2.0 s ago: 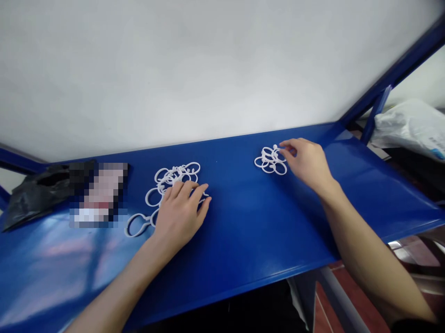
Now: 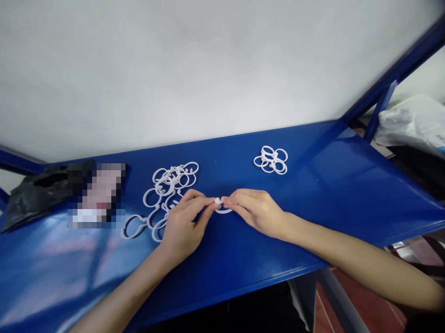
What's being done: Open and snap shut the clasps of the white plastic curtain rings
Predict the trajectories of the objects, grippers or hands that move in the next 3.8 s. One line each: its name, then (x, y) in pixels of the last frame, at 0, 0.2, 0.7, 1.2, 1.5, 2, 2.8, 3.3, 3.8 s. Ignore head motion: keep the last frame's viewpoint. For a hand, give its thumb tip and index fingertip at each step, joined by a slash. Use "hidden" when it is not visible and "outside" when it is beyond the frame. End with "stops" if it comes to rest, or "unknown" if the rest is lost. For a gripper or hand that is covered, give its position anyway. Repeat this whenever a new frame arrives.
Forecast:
white plastic curtain ring: (222, 204) (222, 204) (266, 153) (259, 154) (257, 152) (258, 152) (252, 151) stops
white plastic curtain ring: (191, 168) (191, 168) (191, 168) (194, 180) (196, 177) (199, 178) (203, 181) (225, 193) (220, 205)
left hand: (214, 203)/(219, 204) (215, 203)/(220, 202) (195, 184)/(197, 169) (197, 186)/(197, 184) (197, 185)/(198, 184) (200, 187)/(201, 186) (203, 190)/(205, 189) (218, 206)/(225, 201) (213, 199)/(217, 199)
right hand: (228, 207)/(222, 209) (227, 207)/(221, 207) (268, 149)/(266, 146) (266, 149)/(262, 147) (250, 162)/(246, 159) (267, 150)/(263, 148) (264, 153)/(259, 151) (228, 191)/(230, 187) (226, 206)/(223, 207)

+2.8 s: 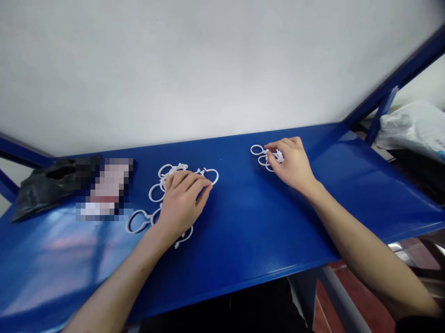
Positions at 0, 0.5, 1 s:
white plastic curtain ring: (211, 177) (232, 189) (228, 199)
left hand: (209, 186)/(211, 185) (224, 201)/(231, 197) (219, 195)/(223, 195)
right hand: (268, 152)/(263, 150) (234, 187)/(235, 184) (232, 201)/(229, 203)

